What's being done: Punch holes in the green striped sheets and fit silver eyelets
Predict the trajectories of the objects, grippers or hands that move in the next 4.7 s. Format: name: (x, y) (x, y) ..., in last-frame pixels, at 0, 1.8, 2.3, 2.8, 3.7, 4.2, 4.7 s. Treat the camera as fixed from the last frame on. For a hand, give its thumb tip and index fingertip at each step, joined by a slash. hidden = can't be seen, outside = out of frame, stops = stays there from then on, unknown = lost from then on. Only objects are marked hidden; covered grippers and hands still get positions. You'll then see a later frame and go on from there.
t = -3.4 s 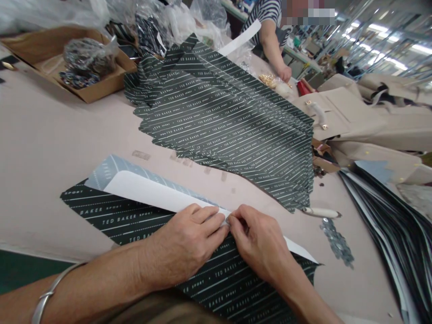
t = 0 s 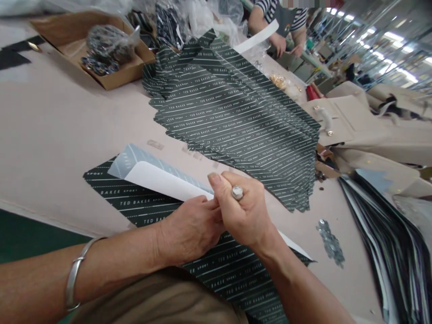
green striped sheet with white strip: (199, 229) (415, 217) (421, 237) (397, 224) stops
green striped sheet with white strip: (240, 117) (240, 117) (240, 117) (240, 117) (251, 137) (251, 136) (257, 142)
white-handled punch tool: (234, 196) (309, 217) stops
right hand: (211, 178)/(228, 209) outside outside (325, 188)/(316, 184) unknown

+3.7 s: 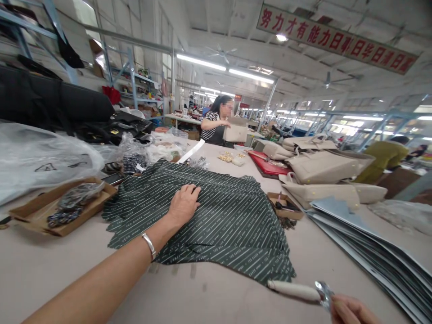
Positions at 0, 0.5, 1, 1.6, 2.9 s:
green striped sheet with white strip: (206, 221) (202, 219) (200, 225) outside outside
left hand: (199, 201)/(199, 191) (198, 205)/(200, 195) (198, 215)/(196, 210) outside outside

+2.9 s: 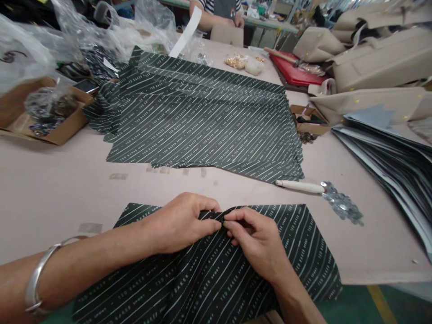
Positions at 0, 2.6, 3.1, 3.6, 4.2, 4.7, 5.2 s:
green striped sheet with white strip: (216, 265) hidden hidden (223, 231) (195, 230) stops
right hand: (227, 223)/(223, 222) (372, 231)/(362, 225) (363, 223)/(351, 221) (368, 214)/(354, 224) (295, 188)/(289, 195) (282, 190)/(277, 186) (279, 184)/(281, 194)

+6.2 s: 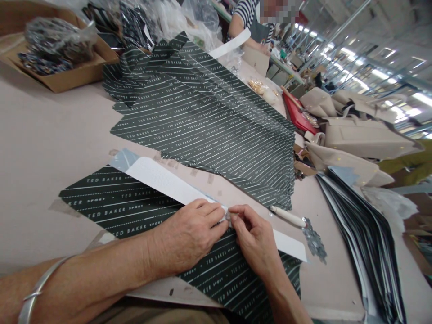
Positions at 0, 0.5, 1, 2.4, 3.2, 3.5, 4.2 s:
green striped sheet with white strip: (192, 236) (193, 234) (199, 235) (201, 236) (203, 238) (200, 245) (198, 244)
white-handled punch tool: (288, 217) (288, 217) (288, 217) (261, 224) (263, 225) (250, 193) (262, 200)
left hand: (218, 233)/(224, 228) (220, 234)/(232, 223) (221, 234)/(232, 226) (220, 235)/(230, 226) (221, 231)/(227, 229) (219, 234)/(222, 230) (216, 233)/(216, 234)
right hand: (233, 214)/(228, 216) (234, 214)/(229, 213) (246, 223)/(239, 223) (301, 205)/(289, 223) (258, 203)/(250, 228) (239, 166)/(235, 196) (262, 174)/(258, 205)

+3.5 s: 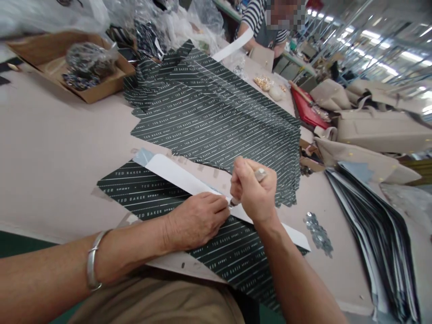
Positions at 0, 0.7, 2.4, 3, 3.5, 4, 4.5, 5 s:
green striped sheet with white strip: (206, 229) (206, 229) outside (406, 239) (381, 212) stops
green striped sheet with white strip: (223, 121) (223, 121) (223, 121) (223, 121) (223, 121) (223, 121) (214, 147) (207, 156)
white-handled punch tool: (248, 185) (259, 192) (305, 204) stops
right hand: (236, 160)/(234, 187) (257, 167)/(254, 194) outside (387, 203)/(385, 202) (310, 180)/(313, 177) (307, 176)/(302, 181) (312, 185)/(309, 187) (326, 186)/(319, 188)

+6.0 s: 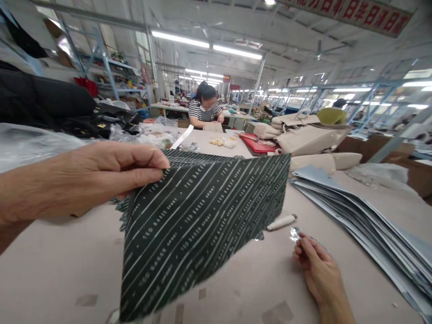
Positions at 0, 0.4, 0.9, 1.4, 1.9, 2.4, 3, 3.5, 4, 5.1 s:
green striped sheet with white strip: hidden (196, 312) (203, 310) (204, 309) (206, 311) (210, 302) (210, 315) outside outside outside
small dark metal fastener: hidden (310, 259) (219, 273) (217, 272) hidden hidden hidden hidden hidden hidden
left hand: (162, 175)/(160, 179) (194, 254)/(194, 258) (211, 276)/(208, 282) (211, 276)/(214, 282) (211, 278)/(212, 280) (212, 280)/(213, 283) (206, 304)/(214, 304) outside (206, 323)/outside (215, 306)/(212, 315)
right hand: (302, 239)/(299, 237) (308, 257)/(307, 249) (221, 273)/(219, 276) (219, 274)/(216, 277) (221, 277)/(216, 267) (223, 282)/(217, 284) (233, 312)/(223, 313) outside outside (224, 303)/(221, 294)

